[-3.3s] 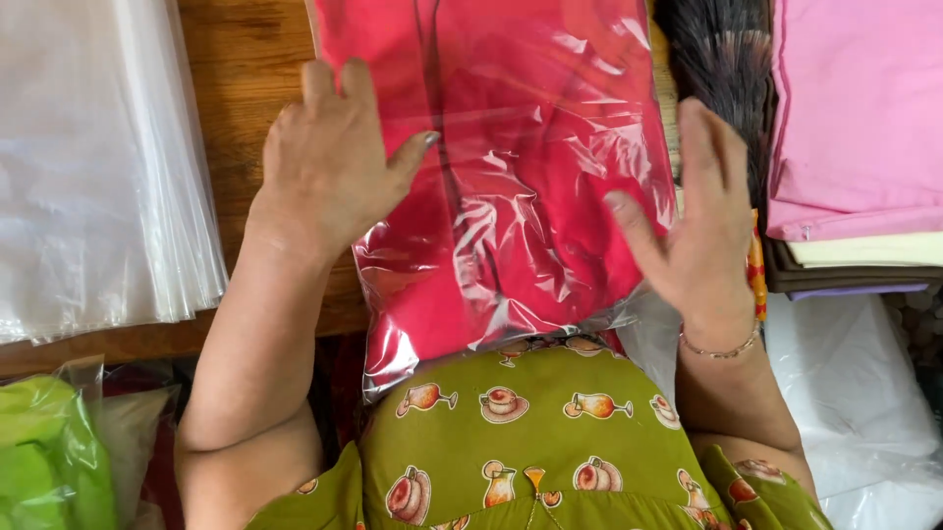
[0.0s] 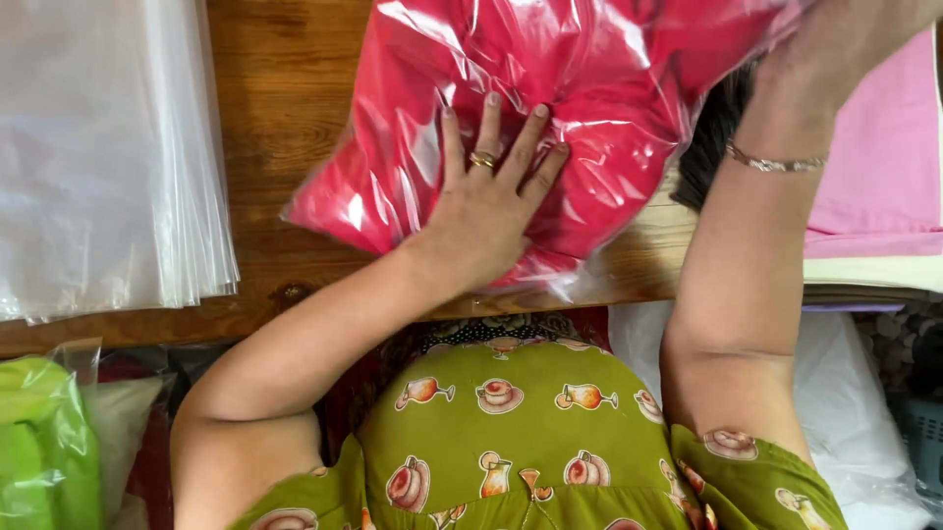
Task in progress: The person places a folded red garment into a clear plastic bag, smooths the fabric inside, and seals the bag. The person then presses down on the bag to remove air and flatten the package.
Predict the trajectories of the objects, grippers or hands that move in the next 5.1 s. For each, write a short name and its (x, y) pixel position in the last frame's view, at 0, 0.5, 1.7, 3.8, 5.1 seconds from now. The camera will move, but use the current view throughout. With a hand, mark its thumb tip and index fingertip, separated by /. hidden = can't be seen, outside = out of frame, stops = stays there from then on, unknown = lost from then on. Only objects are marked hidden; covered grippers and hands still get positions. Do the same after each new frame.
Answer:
clear plastic zip bag: (553, 103) (473, 117) (470, 118) (461, 76) (442, 92)
folded red garment: (538, 103) (452, 117) (455, 113) (437, 71) (408, 93)
left hand: (511, 231)/(569, 148) (514, 194)/(463, 108) (535, 164)/(467, 77) (424, 117)/(314, 75) (531, 186)/(489, 88)
right hand: outside/(859, 16) (676, 201)/(696, 177) (536, 209)/(536, 173) (455, 191)/(456, 132) (586, 69)/(574, 38)

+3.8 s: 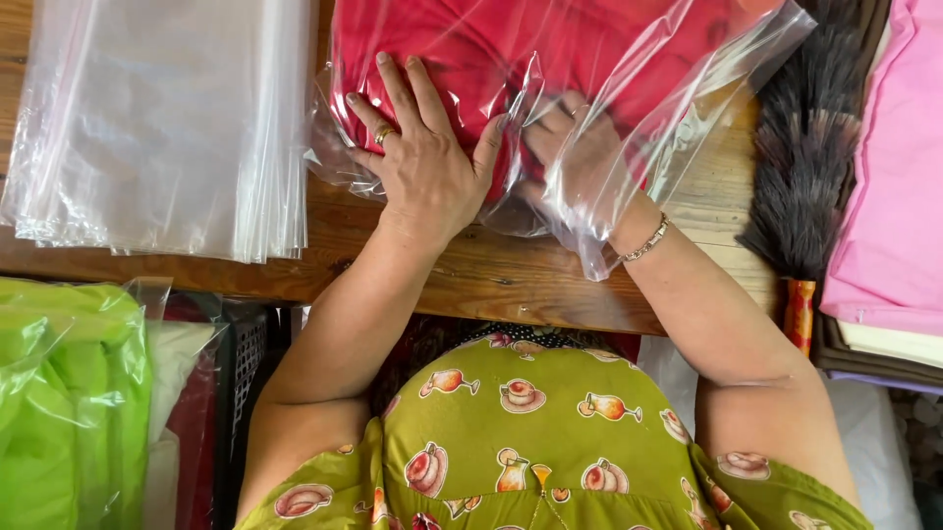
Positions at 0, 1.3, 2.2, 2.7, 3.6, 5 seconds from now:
clear plastic zip bag: (545, 81) (526, 94) (529, 93) (539, 109) (547, 94) (538, 105)
folded red garment: (523, 74) (493, 90) (505, 87) (514, 96) (525, 80) (517, 98)
left hand: (504, 116)/(408, 60) (601, 198)/(575, 96) (675, 123)/(674, 23) (689, 214)/(710, 119) (671, 187)/(681, 104) (724, 48)/outside
right hand: (515, 193)/(526, 136) (673, 92)/(663, 60) (676, 99)/(703, 14) (715, 62)/(721, 23) (860, 31)/(774, 43) (748, 83)/(747, 89)

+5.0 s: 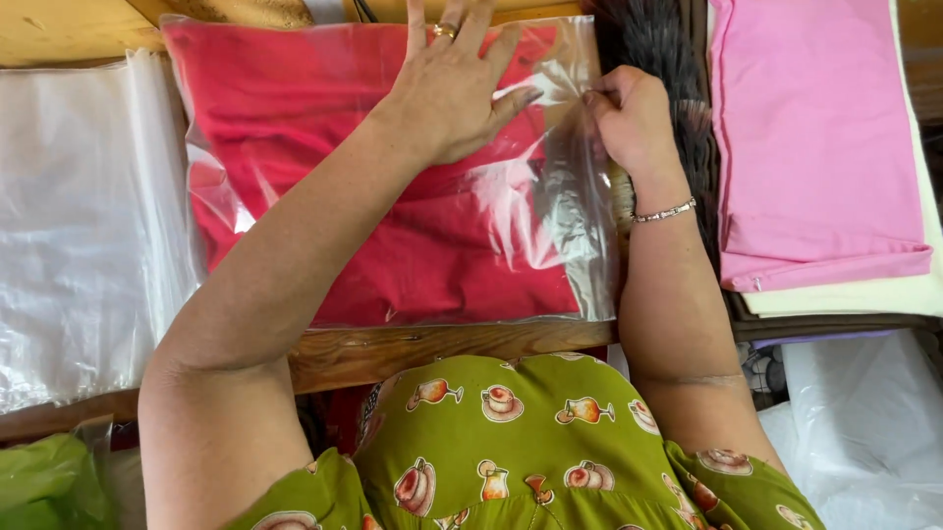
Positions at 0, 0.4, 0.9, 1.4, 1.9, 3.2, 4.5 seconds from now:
clear plastic zip bag: (398, 169) (399, 167) (399, 164) (389, 156) (388, 157) (410, 210) (419, 200)
folded red garment: (376, 169) (375, 167) (376, 164) (369, 155) (369, 157) (397, 211) (406, 199)
left hand: (530, 86)/(509, 22) (502, 111)/(492, 49) (506, 117)/(496, 57) (495, 89)/(492, 46) (472, 84)/(468, 47) (496, 131)/(473, 67) (489, 149)/(483, 75)
right hand: (587, 96)/(587, 102) (603, 88)/(609, 70) (409, 283)/(411, 187) (421, 248)/(449, 165) (420, 251)/(445, 165) (477, 389)/(453, 300) (439, 282)/(467, 181)

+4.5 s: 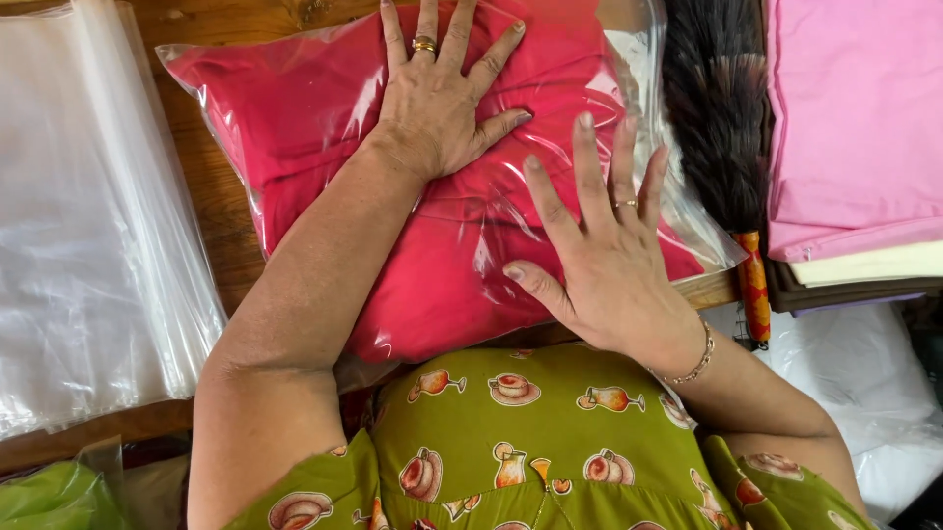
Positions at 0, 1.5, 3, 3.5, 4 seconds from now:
clear plastic zip bag: (449, 174) (466, 181) (458, 178) (466, 172) (478, 180)
folded red garment: (435, 174) (447, 181) (440, 180) (447, 173) (455, 180)
left hand: (533, 113)/(522, 24) (470, 60)/outside unknown
right hand: (503, 274)/(528, 155) (468, 169)/(519, 83) (415, 284)/(415, 202) (417, 279)/(417, 194) (425, 290)/(427, 204)

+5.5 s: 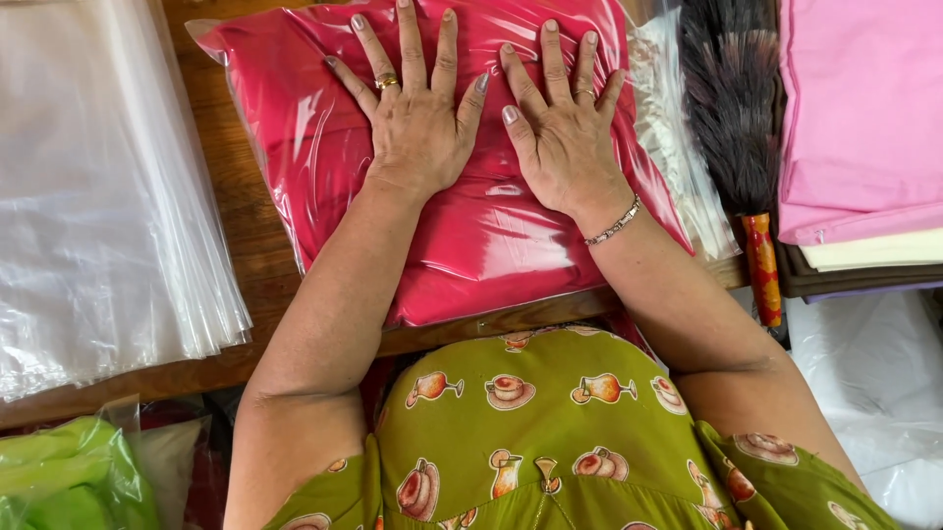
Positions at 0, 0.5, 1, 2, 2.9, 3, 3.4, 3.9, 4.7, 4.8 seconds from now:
clear plastic zip bag: (464, 150) (474, 154) (477, 152) (477, 147) (484, 159) (480, 154) (466, 141) (462, 140) (410, 199) (408, 193)
folded red garment: (445, 150) (454, 154) (456, 152) (458, 148) (466, 158) (462, 153) (451, 142) (447, 141) (392, 200) (391, 194)
left hand: (483, 80)/(449, 13) (501, 105)/(463, 29) (492, 105)/(458, 29) (558, 168)/(524, 74) (540, 219)/(510, 129) (546, 145)/(517, 116) (600, 2)/outside (609, 20)/outside (545, 83)/(542, 15) (554, 77)/(547, 9)
right hand: (504, 113)/(507, 48) (512, 136)/(514, 66) (506, 137)/(508, 63) (495, 118)/(507, 41) (501, 136)/(514, 55) (497, 138)/(513, 61) (506, 134)/(518, 72) (533, 154)/(563, 88) (495, 230)/(525, 148) (511, 224)/(538, 144)

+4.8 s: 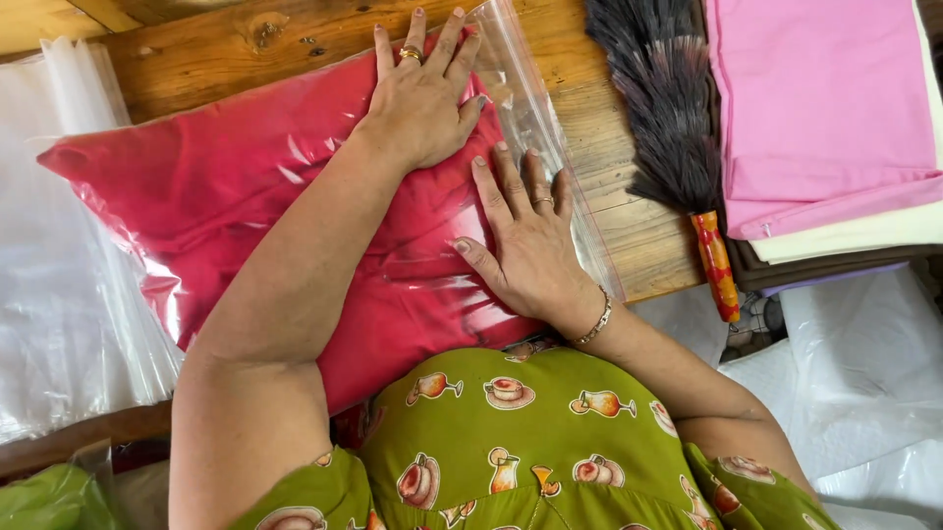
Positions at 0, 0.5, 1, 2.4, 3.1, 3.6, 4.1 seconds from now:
left hand: (488, 93)/(477, 28) (485, 95)/(478, 29) (468, 81)/(461, 19) (496, 97)/(462, 13) (496, 99)/(465, 15) stops
right hand: (455, 241)/(476, 160) (480, 217)/(497, 145) (482, 165)/(504, 103) (529, 96)/(526, 98) (527, 97)/(526, 97) (511, 69)/(516, 80) (506, 61)/(511, 63)

